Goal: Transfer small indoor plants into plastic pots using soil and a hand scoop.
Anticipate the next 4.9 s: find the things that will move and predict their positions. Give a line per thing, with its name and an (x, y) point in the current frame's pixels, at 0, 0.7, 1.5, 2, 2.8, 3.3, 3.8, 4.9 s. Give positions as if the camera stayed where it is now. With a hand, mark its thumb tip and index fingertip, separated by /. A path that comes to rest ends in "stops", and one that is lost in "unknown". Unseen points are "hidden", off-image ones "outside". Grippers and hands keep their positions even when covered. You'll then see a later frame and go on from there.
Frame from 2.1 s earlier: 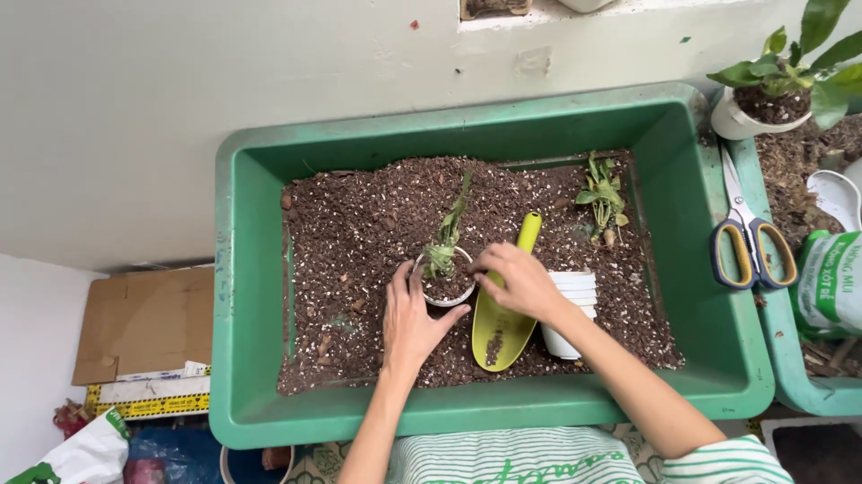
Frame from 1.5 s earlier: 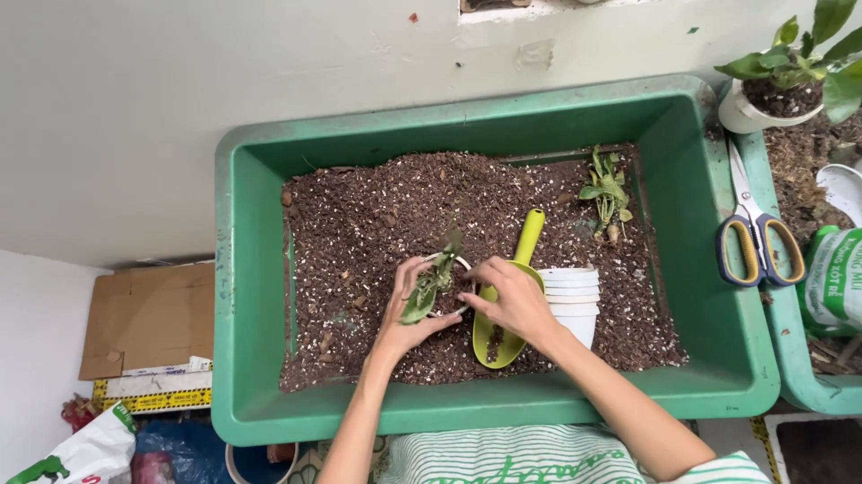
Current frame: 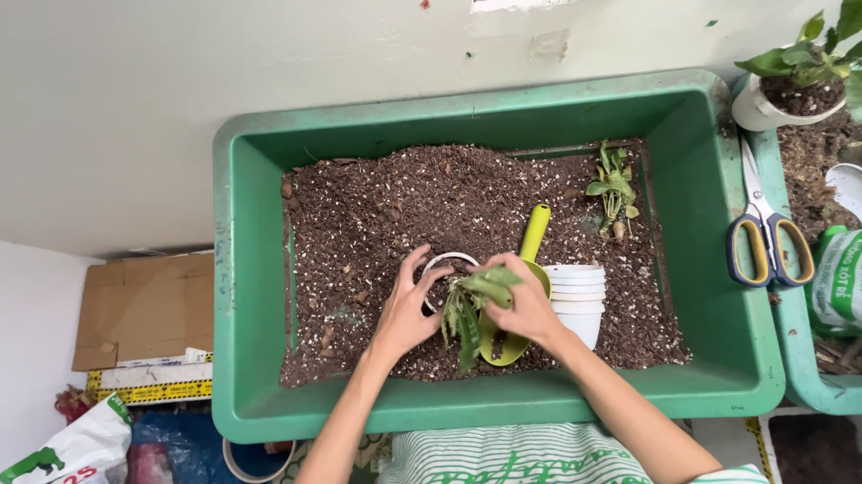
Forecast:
white pot with long-leaved plant: (451, 286) (455, 285) (450, 290) (449, 290) (452, 287) (452, 287) (452, 287) (474, 261)
left hand: (442, 313)/(450, 270) (441, 300)/(449, 267) (436, 276)/(442, 266) (439, 320)/(433, 263) (447, 333)/(433, 316) (451, 334)/(432, 307) (457, 328)/(420, 275) (457, 295)/(422, 242)
right hand: (491, 305)/(473, 282) (459, 325)/(461, 265) (476, 289)/(467, 251) (467, 296)/(461, 268) (476, 325)/(466, 308) (470, 328)/(465, 309) (475, 296)/(476, 278) (467, 314)/(498, 208)

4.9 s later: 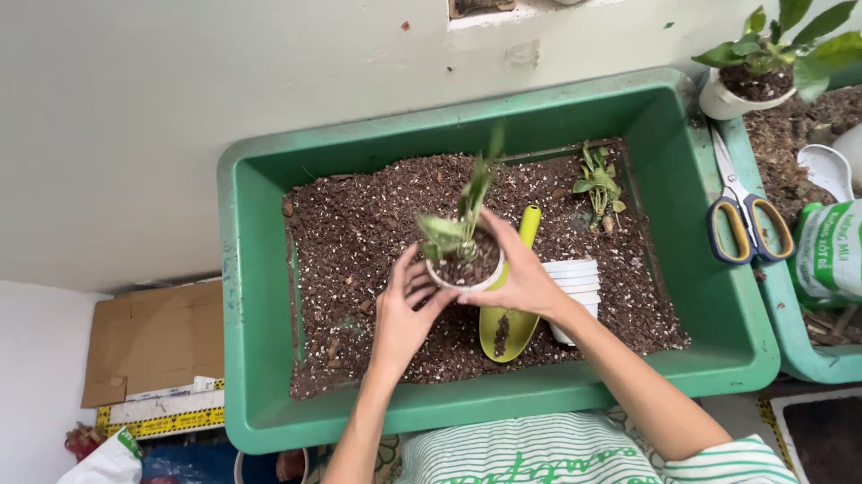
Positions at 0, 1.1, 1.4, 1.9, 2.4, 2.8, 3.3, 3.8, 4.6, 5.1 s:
white pot with long-leaved plant: (465, 255) (518, 236) (517, 238) (514, 253) (516, 254) (541, 237) (548, 236) (548, 236) (809, 189) (789, 167)
blue and yellow scissors: (739, 202) (739, 202) (739, 202) (739, 202) (739, 202) (739, 202) (739, 202) (739, 202) (726, 226) (750, 280)
left hand: (452, 289)/(415, 243) (504, 277)/(482, 225) (483, 271)/(481, 218) (468, 257)/(504, 212) (517, 309)/(512, 195) (530, 307)/(496, 224) (586, 347)/(556, 263) (598, 349)/(572, 253) (739, 262)/(695, 225) (755, 314)/(728, 295)
right hand: (461, 305)/(482, 205) (502, 284)/(561, 179) (495, 295)/(561, 184) (496, 313)/(554, 194) (501, 315)/(559, 199) (511, 286)/(601, 194) (520, 279)/(628, 196) (512, 277)/(630, 201) (765, 211)/outside (752, 195)/outside

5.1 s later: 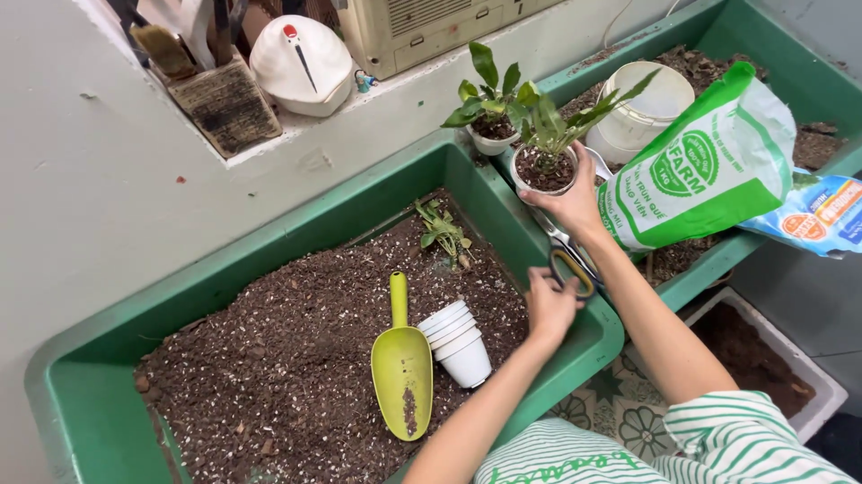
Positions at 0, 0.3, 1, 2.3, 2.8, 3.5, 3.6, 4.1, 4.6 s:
white pot with long-leaved plant: (544, 165) (534, 169) (538, 167) (528, 156) stops
lime green hand scoop: (401, 368) (401, 368) (401, 368) (401, 368) (401, 368) (401, 368) (395, 372) (338, 361) (326, 404)
blue and yellow scissors: (564, 253) (571, 266) (582, 273) (571, 255) stops
stack of white plastic pots: (457, 343) (457, 343) (457, 343) (461, 339) (460, 337) (423, 338) stops
single white plastic pot: hidden hidden hidden hidden (448, 299) (306, 379) (287, 387) (191, 442) (194, 439)
left hand: (576, 277)/(555, 271) (590, 294)/(567, 289) (594, 304)/(568, 293) (427, 310)/(422, 301) (460, 340)/(413, 305) (342, 387)/(266, 376) (328, 398)/(246, 387) (242, 433)/(146, 462) (239, 432)/(153, 458)
right hand: (521, 197)/(578, 139) (512, 197)/(565, 146) (517, 198)/(570, 141) (450, 308)/(445, 297) (458, 302)/(458, 293) (388, 342)/(371, 317) (400, 356)/(371, 328) (372, 325)/(353, 317) (364, 380)/(319, 393)

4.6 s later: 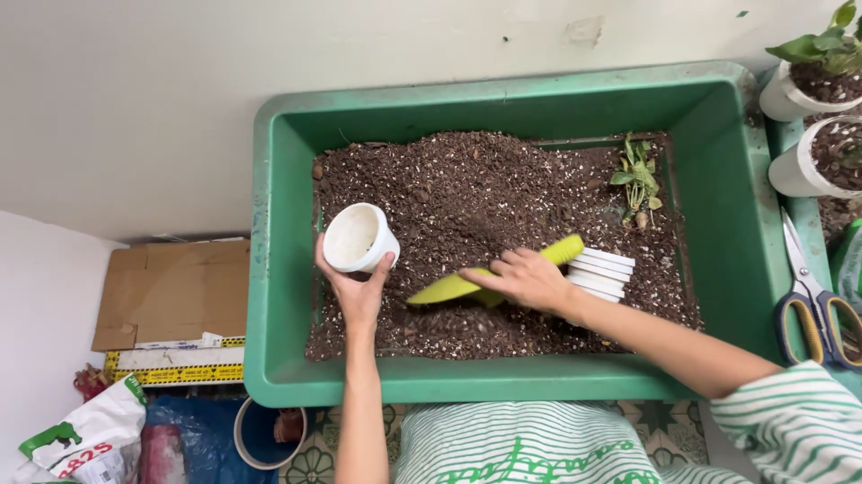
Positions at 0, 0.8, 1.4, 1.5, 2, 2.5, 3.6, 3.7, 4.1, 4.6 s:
lime green hand scoop: (474, 282) (557, 280) (583, 227) (582, 228) (605, 232) (546, 330) stops
single white plastic pot: (360, 239) (429, 242) (510, 261) (509, 261) (499, 259) (483, 253) (494, 253) stops
leafy seedling with bulbous stem: (636, 183) (636, 183) (636, 183) (636, 183) (636, 183) (636, 183) (644, 176) (648, 174) (644, 149) (482, 215)
left hand: (392, 256)/(322, 234) (446, 273)/(391, 223) (514, 296)/(476, 228) (515, 294)/(476, 227) (499, 294)/(472, 229) (481, 287)/(448, 228) (485, 309)/(425, 231) (479, 309)/(420, 235) (493, 255)/(490, 238) (506, 238)/(504, 231)
right hand: (499, 281)/(462, 267) (581, 257)/(581, 246) (600, 204)/(602, 187) (596, 199)/(601, 189) (623, 203)/(632, 199) (566, 320)/(580, 313) (644, 214)/(661, 222) (656, 206)/(670, 221) (628, 218)/(628, 212) (523, 270)/(540, 240)

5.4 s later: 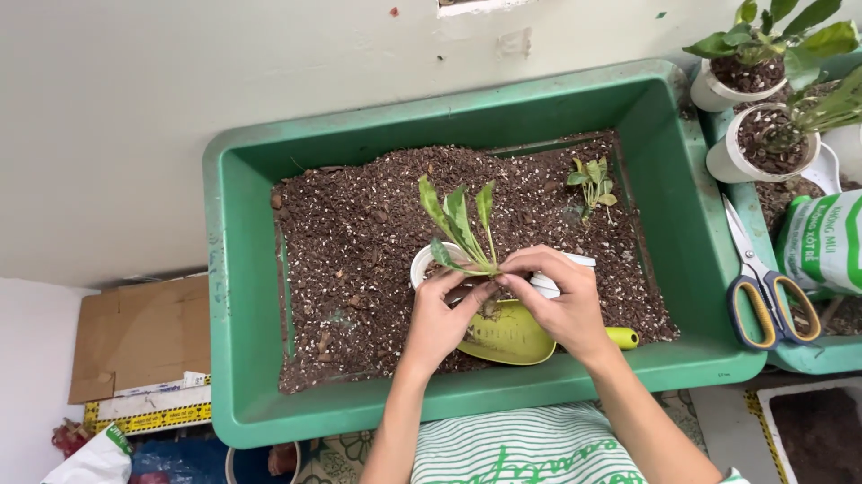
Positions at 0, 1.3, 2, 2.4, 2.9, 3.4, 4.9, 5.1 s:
lime green hand scoop: (513, 333) (513, 333) (513, 333) (512, 331) (555, 323) (521, 283) (521, 263) (512, 263)
leafy seedling with bulbous stem: (471, 249) (537, 258) (451, 222) (412, 250) (421, 253) (423, 258) (410, 262) (411, 263)
left hand: (491, 288)/(492, 270) (511, 298)/(498, 278) (457, 266)/(448, 258) (425, 266)/(427, 256) (426, 273)/(432, 262) (424, 279)/(435, 264) stops
right hand: (504, 281)/(507, 267) (521, 314)/(539, 265) (569, 305)/(570, 274) (560, 340)/(581, 325) (598, 332)/(625, 331) (556, 301)/(582, 311) (554, 254)/(613, 268) (542, 253)/(603, 264)

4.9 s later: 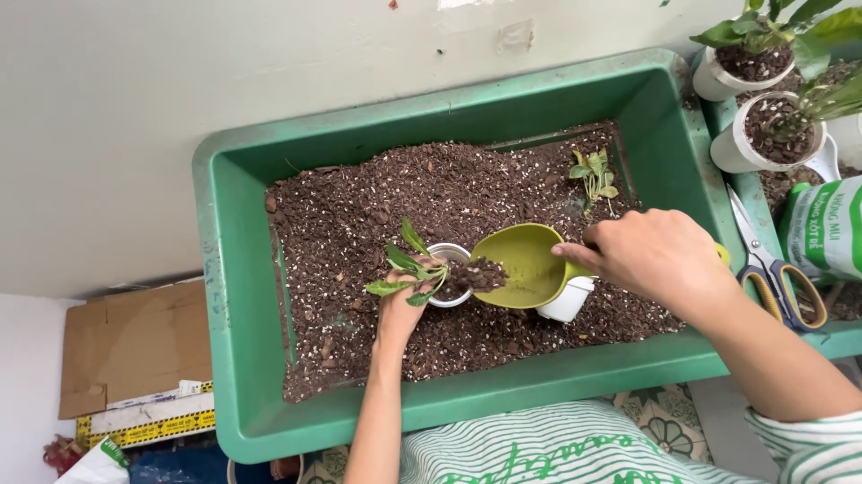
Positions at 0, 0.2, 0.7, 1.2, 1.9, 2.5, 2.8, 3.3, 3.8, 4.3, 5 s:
lime green hand scoop: (527, 265) (518, 265) (561, 274) (534, 279) (539, 237) (533, 245) (505, 228) (539, 200) (543, 203) (532, 197) (545, 311)
right hand: (561, 256)/(621, 268) (549, 255)/(611, 265) (607, 295)/(648, 304) (558, 317)/(585, 324) (567, 272)/(580, 275) (578, 247)/(593, 234) (535, 232)/(555, 202) (579, 228)/(618, 216) (554, 232)/(582, 232) (555, 233)/(563, 242) (586, 353)/(608, 341)

